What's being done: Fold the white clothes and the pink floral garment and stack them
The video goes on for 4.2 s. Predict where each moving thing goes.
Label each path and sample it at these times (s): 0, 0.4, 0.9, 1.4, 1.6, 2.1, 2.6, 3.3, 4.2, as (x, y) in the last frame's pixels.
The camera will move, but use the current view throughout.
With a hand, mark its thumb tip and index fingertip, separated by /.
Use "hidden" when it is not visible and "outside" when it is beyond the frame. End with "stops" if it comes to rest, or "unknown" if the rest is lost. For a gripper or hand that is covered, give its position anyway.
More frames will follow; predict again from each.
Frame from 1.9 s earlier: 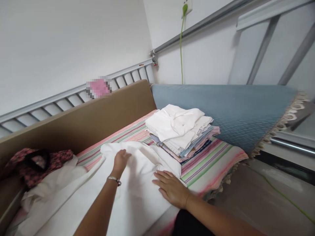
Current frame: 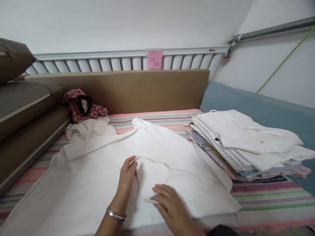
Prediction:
large white shirt: (125, 180) (126, 178) (125, 176) (128, 170) (123, 173) (120, 175) (119, 175) (119, 173) (115, 180)
left hand: (136, 161)/(135, 157) (148, 169)/(149, 172) (144, 161)/(145, 160) (157, 183)/(152, 164) (143, 162)/(145, 168) (138, 159)/(137, 160) (140, 160)/(135, 155) (141, 185)/(142, 172) (137, 186)/(140, 170)
right hand: (156, 203)/(151, 199) (183, 169)/(183, 173) outside/(142, 209) (193, 184)/(186, 174) (193, 178)/(192, 175) (195, 176)/(197, 182) (196, 179)/(197, 182) (194, 186)/(189, 175) (190, 188)/(185, 173)

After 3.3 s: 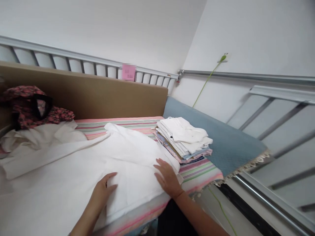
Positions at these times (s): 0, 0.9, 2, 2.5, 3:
large white shirt: (91, 178) (86, 188) (98, 184) (97, 182) (94, 185)
left hand: (115, 185)/(116, 174) (110, 187)/(113, 172) (130, 190)/(127, 173) (130, 191)/(127, 174) (131, 190)/(126, 175)
right hand: (157, 174)/(154, 166) (155, 176)/(151, 166) (151, 179)/(147, 168) (151, 179)/(147, 168) unknown

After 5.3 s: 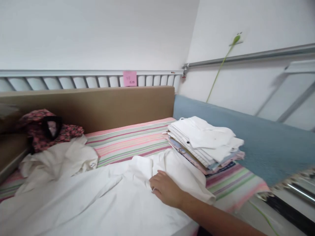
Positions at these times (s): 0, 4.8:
large white shirt: (113, 200) (137, 200)
right hand: (153, 189)/(152, 190) (166, 153)/(166, 153)

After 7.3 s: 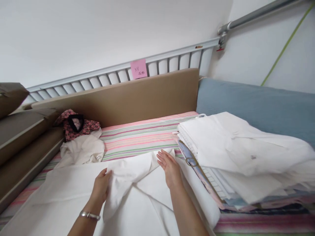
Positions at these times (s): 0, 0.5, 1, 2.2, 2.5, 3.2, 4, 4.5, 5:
large white shirt: (123, 198) (119, 206) (117, 210) (116, 205) (116, 207) (118, 209) (122, 205) (111, 205) (110, 198)
left hand: (113, 169)/(111, 166) (115, 183)/(117, 176) (118, 176)/(118, 172) (112, 170)/(113, 172) (111, 171)/(111, 171) (102, 200)/(111, 185) (132, 187)/(127, 173) (78, 191)/(79, 183) (50, 195)/(31, 197)
right hand: (164, 152)/(162, 150) (161, 156)/(166, 151) (150, 159)/(150, 153) (156, 159)/(160, 154) (158, 159)/(163, 154) (151, 161)/(152, 156) (150, 162)/(152, 158) (148, 165)/(152, 160) (146, 168)/(148, 163)

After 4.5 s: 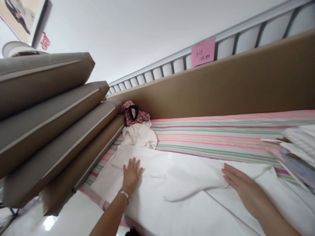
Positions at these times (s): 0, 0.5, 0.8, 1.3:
large white shirt: (172, 193) (171, 187) (176, 192) (166, 191)
left hand: (141, 168)/(140, 161) (121, 162)/(110, 159) (119, 162)/(112, 162) (119, 162)/(115, 165)
right hand: (224, 171)/(225, 165) (221, 173)/(222, 168) (161, 166)/(163, 159) (139, 150)/(146, 148)

